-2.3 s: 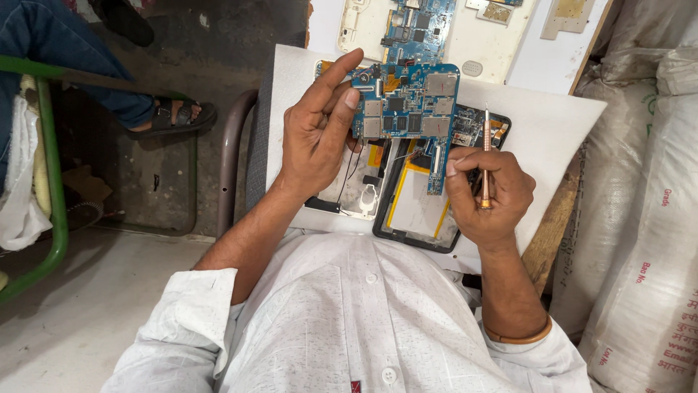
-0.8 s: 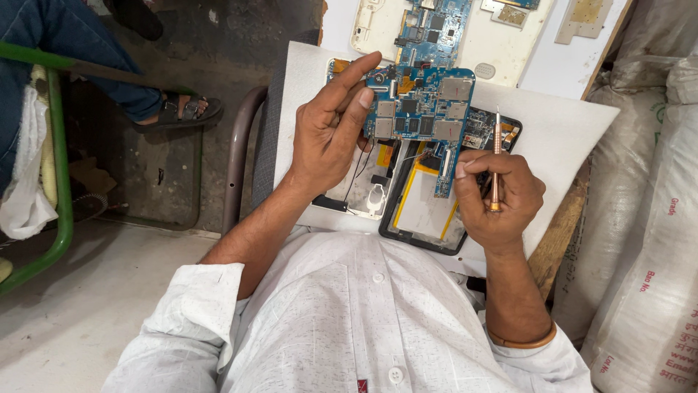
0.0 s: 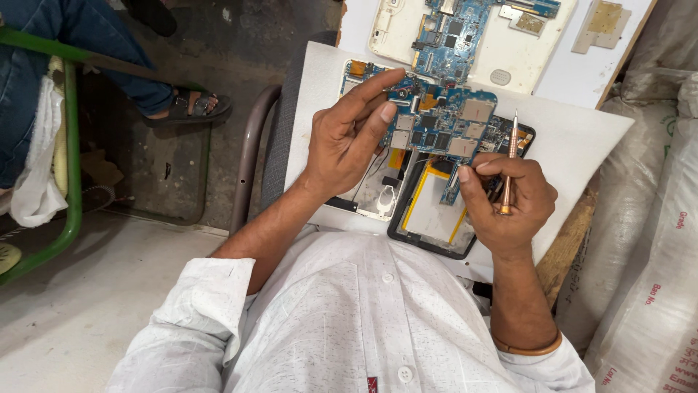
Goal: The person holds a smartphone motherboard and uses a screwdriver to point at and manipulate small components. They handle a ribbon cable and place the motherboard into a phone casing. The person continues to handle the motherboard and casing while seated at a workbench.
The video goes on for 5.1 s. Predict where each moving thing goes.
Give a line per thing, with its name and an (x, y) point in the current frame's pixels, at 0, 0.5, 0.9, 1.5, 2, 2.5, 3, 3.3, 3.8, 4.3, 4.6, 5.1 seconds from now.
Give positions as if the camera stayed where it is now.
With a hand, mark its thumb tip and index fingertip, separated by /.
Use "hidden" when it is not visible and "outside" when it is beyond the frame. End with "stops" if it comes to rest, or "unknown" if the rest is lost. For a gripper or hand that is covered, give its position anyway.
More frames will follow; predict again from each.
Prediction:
blue L-shaped motherboard: (443, 126) (443, 130) (437, 129) (436, 131) (435, 132) (442, 133) (445, 135) (442, 138) (448, 147) (452, 152) (451, 153) (458, 152)
copper precision screwdriver: (510, 165) (509, 167) (510, 168) (507, 171) (502, 177) (515, 170) (523, 165) (530, 169) (511, 194) (483, 186) (480, 185) (486, 181)
left hand: (389, 112)/(397, 74) (390, 112)/(397, 79) (392, 110)/(394, 70) (391, 110)/(396, 73) (388, 107)/(396, 72) (417, 167)/(405, 64) (424, 174)/(410, 73) (424, 180)/(415, 91) (435, 186)/(425, 101) (439, 188)/(431, 108) stops
right hand: (467, 168)/(487, 166) (465, 169)/(487, 169) (468, 171)/(487, 169) (464, 175)/(483, 173) (455, 181)/(475, 181) (468, 174)/(489, 167) (479, 175)/(500, 161) (522, 173)/(514, 150) (485, 183)/(496, 168) (460, 170)/(463, 166) (457, 170)/(459, 165) (467, 166)/(471, 160)

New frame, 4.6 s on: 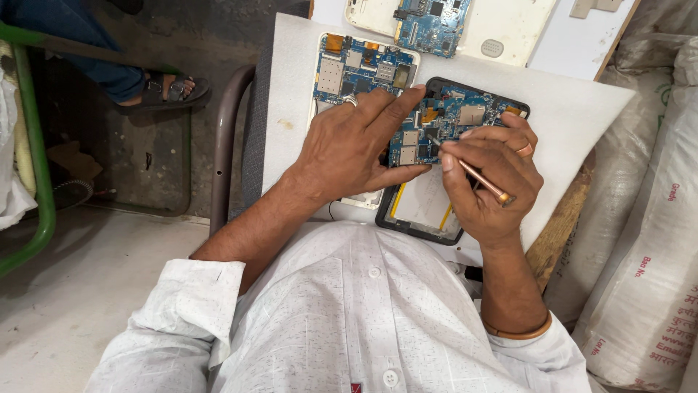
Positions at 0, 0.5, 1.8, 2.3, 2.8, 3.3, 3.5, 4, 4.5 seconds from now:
blue L-shaped motherboard: (440, 135) (446, 134) (446, 135) (446, 136) (446, 134) (446, 135) (446, 134) (447, 133) (441, 108)
copper precision screwdriver: (470, 170) (477, 165) (478, 165) (477, 167) (480, 164) (478, 165) (477, 166) (478, 167) (515, 164)
left hand: (427, 173)/(417, 88) (429, 174)/(421, 88) (428, 177)/(423, 90) (428, 178)/(422, 92) (428, 178)/(422, 88) (427, 177)/(422, 91) (427, 178)/(423, 92) (427, 176)/(422, 89) (424, 156)/(403, 62)
right hand: (446, 154)/(448, 149) (456, 149)/(460, 143) (458, 147)/(461, 142) (457, 149)/(460, 147) (460, 148)/(463, 143) (456, 147)/(461, 141) (456, 148)/(461, 146) (460, 148)/(463, 144) (497, 148)/(505, 137)

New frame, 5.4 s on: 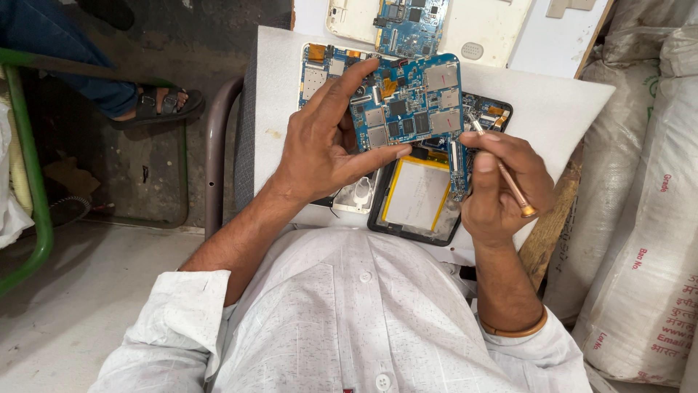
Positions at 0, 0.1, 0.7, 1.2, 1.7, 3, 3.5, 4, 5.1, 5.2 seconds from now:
copper precision screwdriver: (501, 166) (509, 162) (477, 157) (477, 167) (479, 167) (488, 168) (490, 174) (493, 178) (501, 164) (502, 164)
left hand: (402, 152)/(371, 62) (403, 152)/(372, 61) (401, 146)/(360, 57) (400, 152)/(364, 63) (399, 152)/(365, 65) (399, 155)/(370, 70) (399, 158)/(373, 67) (398, 161)/(378, 74) (402, 159)/(364, 46) (400, 157)/(360, 44)
right hand: (484, 155)/(487, 141) (498, 155)/(498, 139) (437, 155)/(468, 136) (450, 151)/(467, 146) (441, 157)/(473, 149) (452, 155)/(481, 149) (457, 154)/(479, 150) (449, 158)/(475, 154) (471, 147)/(484, 144) (473, 146)/(486, 143)

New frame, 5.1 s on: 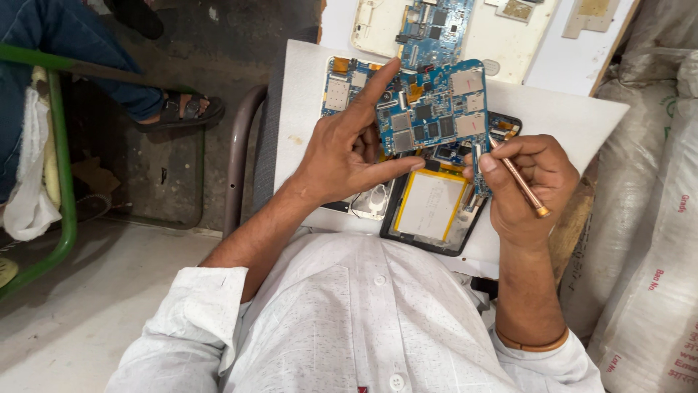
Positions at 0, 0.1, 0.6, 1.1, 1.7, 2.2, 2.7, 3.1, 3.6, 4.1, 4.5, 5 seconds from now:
blue L-shaped motherboard: (438, 111) (440, 111) (469, 90) (479, 88) (476, 106) (493, 95) (490, 94) (495, 92) (501, 91) (503, 88) (502, 88) (508, 85)
copper precision screwdriver: (517, 176) (518, 175) (529, 172) (526, 177) (498, 195) (516, 191) (516, 189) (519, 190) stops
left hand: (419, 168)/(389, 61) (418, 166)/(384, 58) (402, 145)/(386, 57) (399, 137)/(390, 65) (405, 139)/(407, 137) (401, 137)/(406, 113) (397, 134)/(395, 133) (401, 138)/(405, 121) (415, 152)/(408, 132) (415, 156)/(404, 143) (414, 160)/(404, 142) (406, 147)/(402, 142)
right hand: (487, 158)/(500, 156) (489, 157)/(502, 155) (504, 150)/(517, 152) (492, 154)/(517, 155) (459, 171)/(486, 173) (473, 164)/(503, 168) (476, 164)/(505, 164) (478, 164)/(507, 168) (481, 164)/(510, 167) (482, 162)/(512, 167) stops

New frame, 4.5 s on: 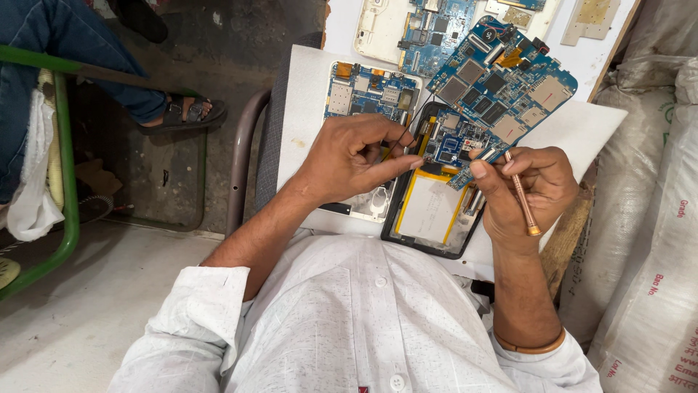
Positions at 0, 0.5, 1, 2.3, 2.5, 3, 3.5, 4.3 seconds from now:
blue L-shaped motherboard: (503, 92) (509, 89) (502, 92) (506, 94) (509, 96) (504, 101) (496, 103) (485, 104)
left hand: (415, 163)/(405, 144) (407, 150)/(403, 144) (391, 130)/(387, 122) (406, 156)/(396, 155) (405, 171)/(384, 117) (382, 179)/(386, 106) (418, 119)/(416, 122) (413, 149)/(413, 145)

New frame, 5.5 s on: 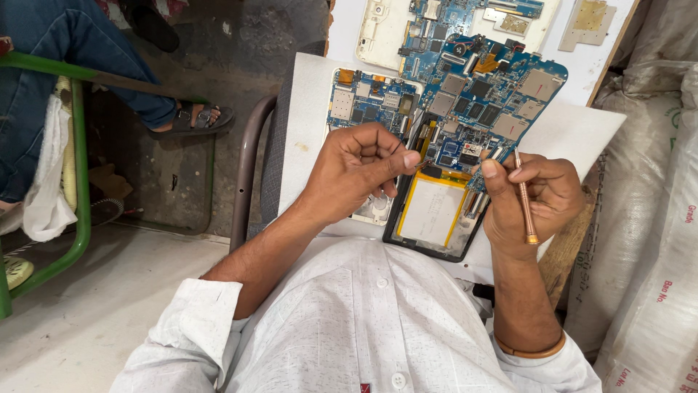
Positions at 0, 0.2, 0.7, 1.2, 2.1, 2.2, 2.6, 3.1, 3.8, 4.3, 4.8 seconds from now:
blue L-shaped motherboard: (497, 96) (498, 96) (498, 94) (493, 96) (482, 103) (481, 103) (482, 99) (496, 95) (501, 93) (498, 95) (494, 98)
left hand: (411, 157)/(405, 163) (408, 155)/(408, 163) (405, 153)/(412, 164) (409, 163)/(392, 168) (410, 139)/(409, 135) (410, 139)/(411, 139) (415, 171)/(411, 172) (412, 177)/(407, 177) (415, 157)/(409, 147) (428, 144)/(417, 128) (426, 136)/(420, 126)
right hand: (493, 165)/(518, 172) (494, 165)/(519, 172) (494, 163)/(518, 173) (494, 164)/(518, 174) (487, 169)/(513, 175) (487, 169)/(513, 175) (495, 165)/(517, 173) (503, 161)/(526, 172) (508, 160)/(529, 173) (504, 162)/(525, 176) (499, 164)/(522, 175)

